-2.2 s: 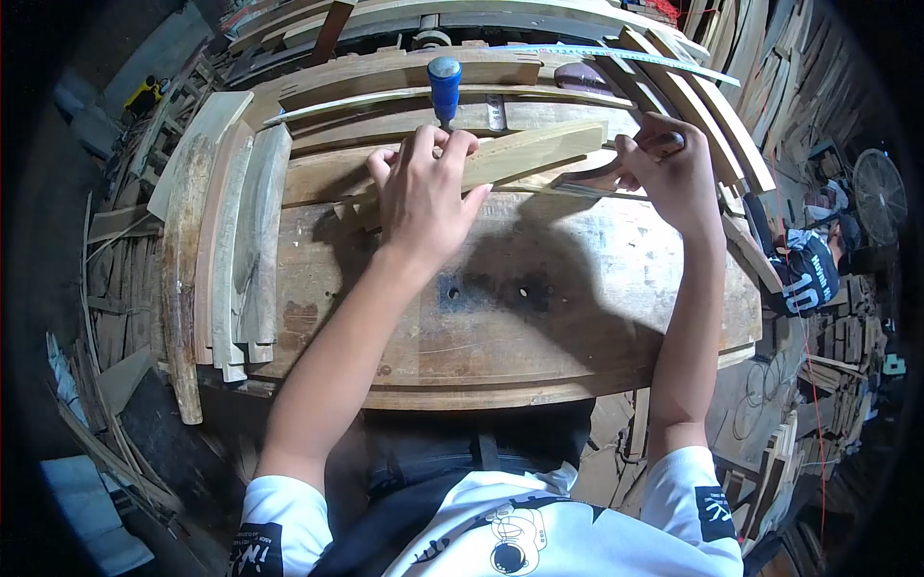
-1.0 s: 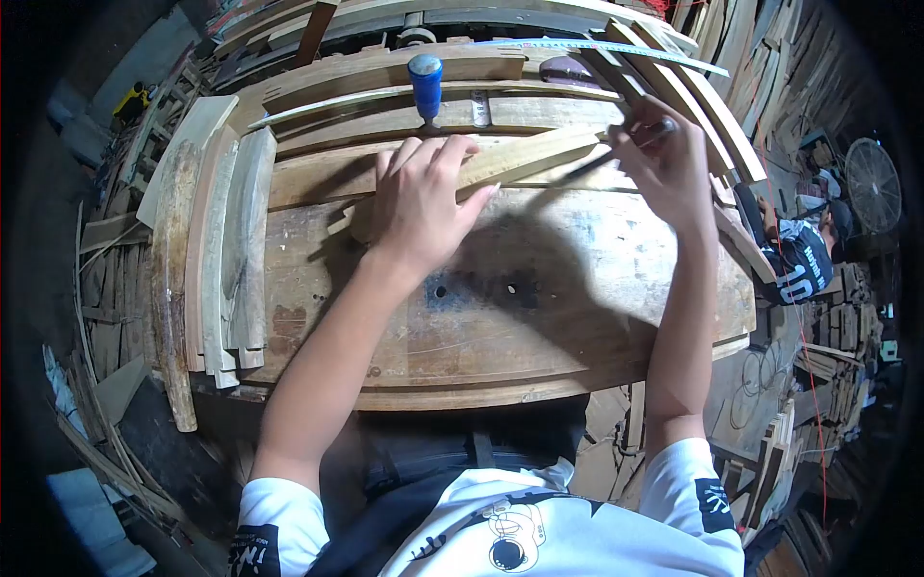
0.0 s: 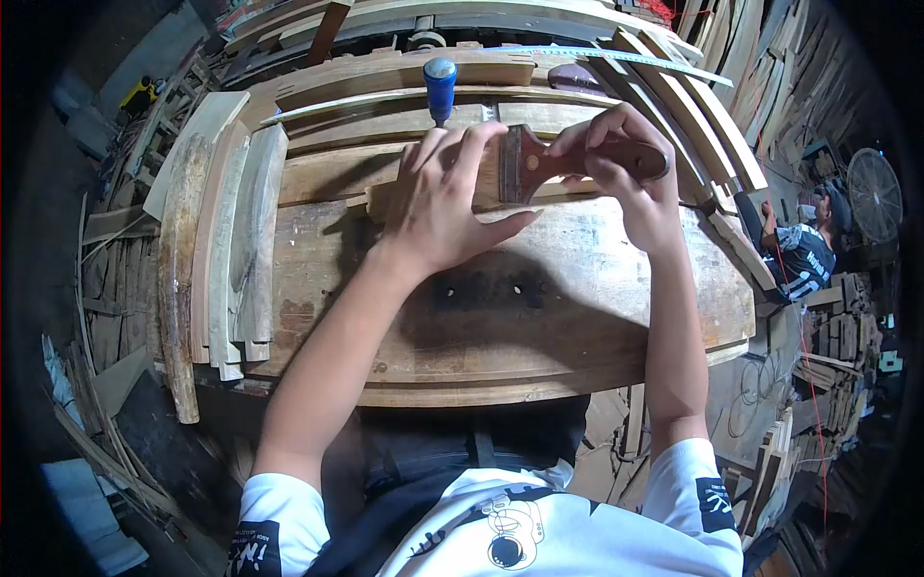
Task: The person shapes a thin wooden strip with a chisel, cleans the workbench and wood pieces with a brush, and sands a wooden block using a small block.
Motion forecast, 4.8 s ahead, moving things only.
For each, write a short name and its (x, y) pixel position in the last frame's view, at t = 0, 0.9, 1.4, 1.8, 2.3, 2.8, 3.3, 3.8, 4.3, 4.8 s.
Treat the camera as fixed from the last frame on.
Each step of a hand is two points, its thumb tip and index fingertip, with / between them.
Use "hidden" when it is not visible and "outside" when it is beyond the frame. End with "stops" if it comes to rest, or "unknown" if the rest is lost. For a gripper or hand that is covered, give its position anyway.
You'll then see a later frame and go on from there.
paintbrush with wooden handle: (560, 162) (494, 169) (472, 138) (442, 124) (442, 124) (548, 172) (657, 129) (589, 145) stops
chisel with blue handle: (440, 114) (440, 114) (440, 114) (440, 114) (440, 114) (440, 114) (440, 114) (450, 105) (454, 108) (342, 82)
pale wooden bar with tenon ends: (491, 188) (476, 163) (482, 167) (450, 168) (445, 170) (467, 174) (479, 189) stops
left hand: (528, 216)/(508, 138) (508, 168)/(503, 155) (487, 152)/(485, 144) (443, 133)/(436, 124) (443, 138)/(427, 128) (533, 203)/(523, 146) (517, 214)/(475, 165) (463, 114)/(416, 82) (468, 86)/(453, 84) outside/(340, 6)
right hand: (586, 160)/(589, 147) (553, 187)/(569, 166) (542, 195)/(562, 166) (538, 204)/(549, 175) (531, 199)/(541, 169) (531, 161)/(528, 134) (633, 128)/(635, 98) (585, 153)/(589, 134) (583, 158)/(589, 139) (580, 159)/(583, 138)

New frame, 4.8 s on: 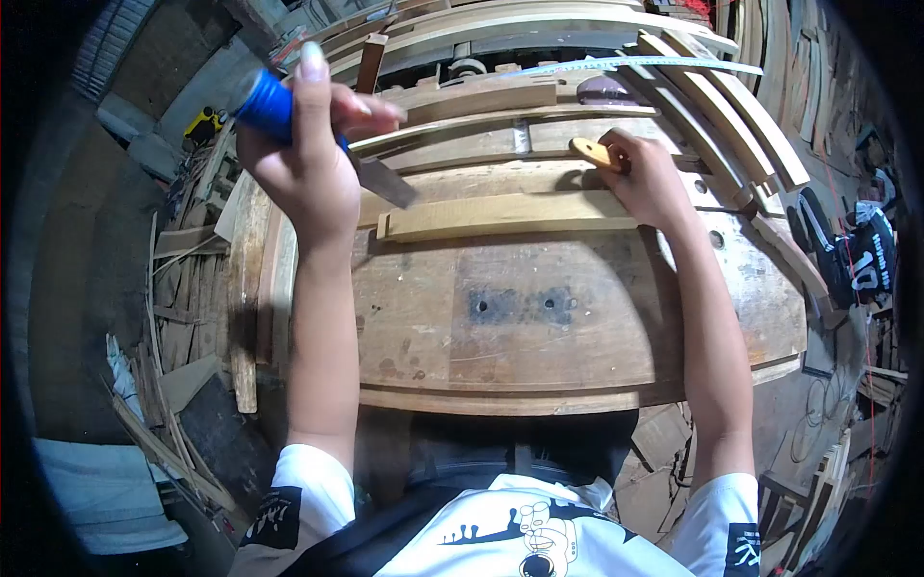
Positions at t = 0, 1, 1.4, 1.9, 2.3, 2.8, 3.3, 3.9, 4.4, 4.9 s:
chisel with blue handle: (335, 147) (371, 273) (381, 288) (379, 294) (380, 302) (374, 303) (369, 301) (359, 293) (371, 302) (368, 302)
left hand: (307, 59)/(329, 82) (315, 235)/(341, 251) (299, 259)/(326, 267) (298, 270)/(324, 278) (298, 273)/(324, 286) (295, 278)/(319, 287) (292, 277)/(311, 286) (289, 269)/(306, 277) (302, 274)/(317, 287) (298, 276)/(313, 291)
right hand: (606, 173)/(607, 152) (608, 167)/(607, 148) (607, 167)/(610, 146) (607, 178)/(620, 164) stops

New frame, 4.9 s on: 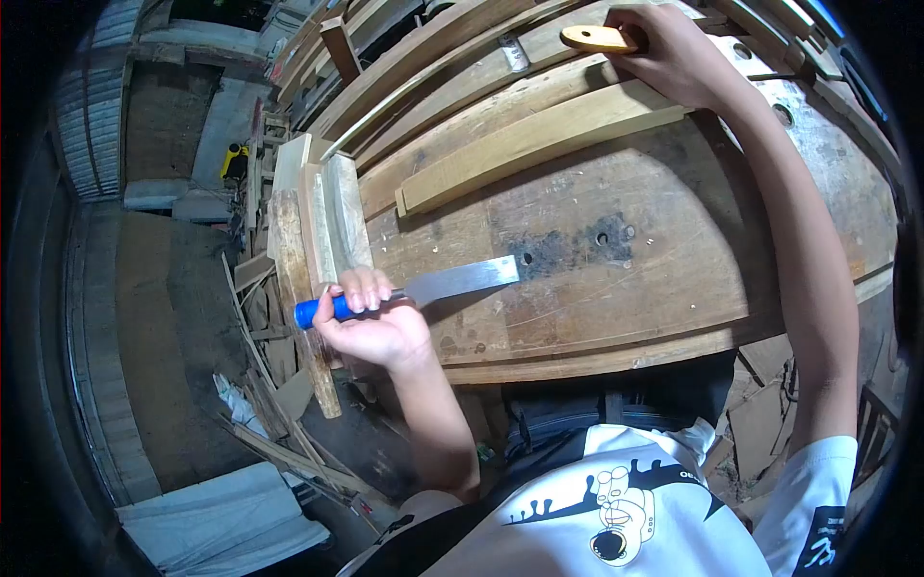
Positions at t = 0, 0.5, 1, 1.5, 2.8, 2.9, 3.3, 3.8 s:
chisel with blue handle: (396, 293) (407, 290) (405, 292) (406, 289) (419, 305) (420, 305) (409, 307) (415, 287)
left hand: (318, 292)/(337, 300) (328, 286)/(348, 296) (323, 288)/(344, 296) (323, 279)/(346, 289) (337, 298)/(358, 307) (337, 297)/(358, 306) (329, 301)/(356, 306) (323, 282)/(353, 287)
right hand: (619, 63)/(632, 49) (617, 64)/(632, 51) (615, 52)/(616, 30) stops

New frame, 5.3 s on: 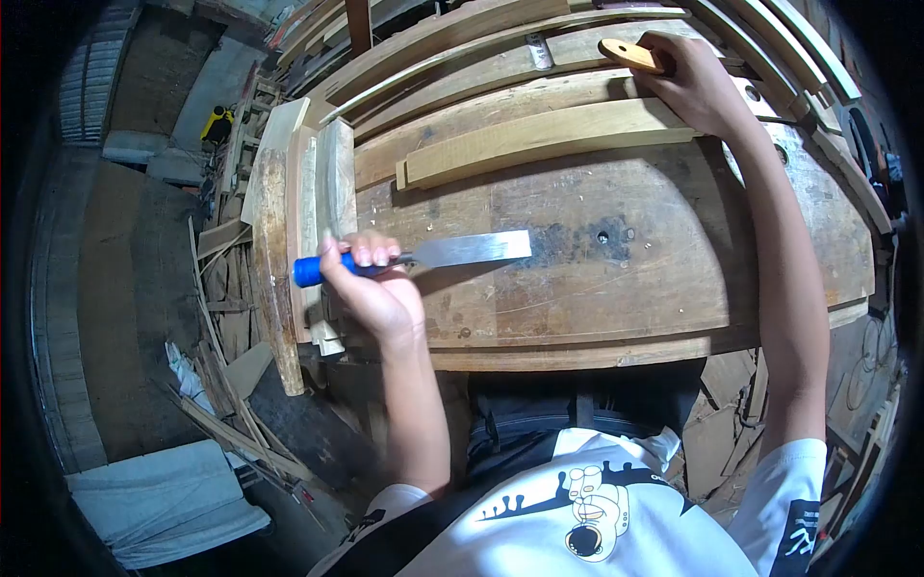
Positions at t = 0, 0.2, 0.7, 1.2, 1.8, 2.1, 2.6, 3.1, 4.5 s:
chisel with blue handle: (403, 258) (398, 259) (393, 263) (412, 254) (408, 257) (400, 258) (398, 259) (405, 261) (446, 245)
left hand: (321, 239)/(345, 253) (319, 237)/(346, 254) (312, 243)/(337, 256) (324, 232)/(349, 245) (323, 234)/(349, 251) (316, 236)/(345, 253) (315, 237)/(342, 255) (328, 245)/(351, 257) (371, 216)/(390, 223)

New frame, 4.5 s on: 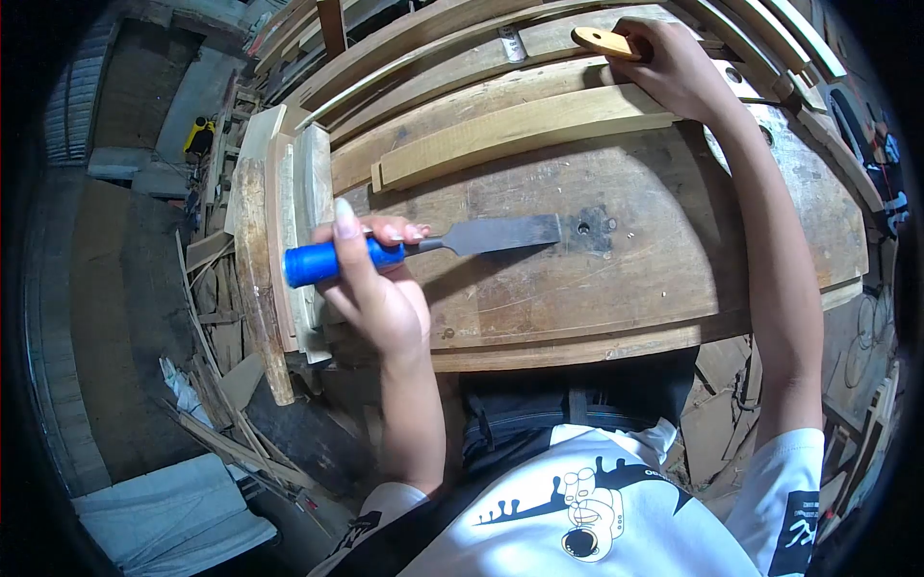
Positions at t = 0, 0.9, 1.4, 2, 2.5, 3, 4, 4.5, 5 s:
paintbrush with wooden handle: (628, 48) (632, 51) hidden hidden (619, 48) (651, 52) (647, 81) (597, 126) (613, 135)
chisel with blue handle: (419, 247) (423, 195) (432, 174) (460, 172) (418, 180) (374, 213) (564, 246) stops
left hand: (341, 222)/(361, 228) (315, 175)/(358, 174) (338, 155)/(370, 165) (341, 163)/(367, 170) (330, 161)/(356, 165) (283, 180)/(320, 185) (483, 270)/(503, 271) (560, 219)/(500, 167) (576, 228)/(542, 208)
right hand: (616, 60)/(624, 44) (616, 63)/(627, 54) (601, 68)/(605, 57) (593, 72)/(594, 55) (600, 61)/(595, 39) (619, 50)/(623, 37) (611, 74)/(615, 53) (569, 189)/(534, 137) unknown

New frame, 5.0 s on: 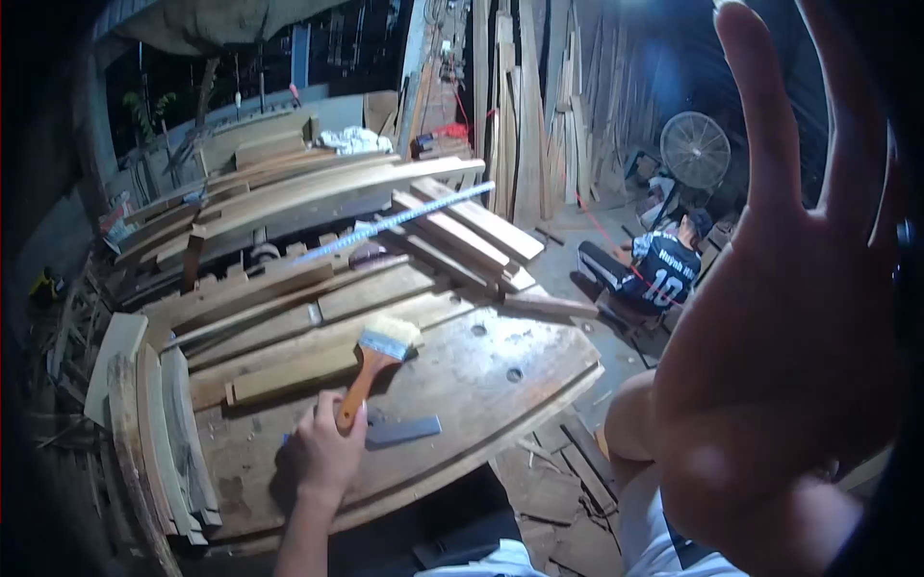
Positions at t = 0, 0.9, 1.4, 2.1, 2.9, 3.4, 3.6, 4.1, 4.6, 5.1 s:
paintbrush with wooden handle: (372, 364) (394, 373) (382, 395) (378, 398) (310, 407) (345, 306) (346, 308) (384, 316) (382, 321) (375, 315)
left hand: (363, 417)/(342, 410) (373, 406)/(364, 389) (369, 427)/(358, 415) (365, 420)/(354, 414) (305, 385)/(295, 384) (363, 304)/(344, 319) (364, 303)/(343, 307) (403, 309)/(386, 312) (401, 318)/(381, 327) (399, 310)/(380, 319)
right hand: (756, 449)/(882, 203) (592, 542)/(823, 282) (357, 539)/(371, 295) (417, 571)/(474, 467) (398, 319)/(414, 284) (382, 366)/(388, 330) stops

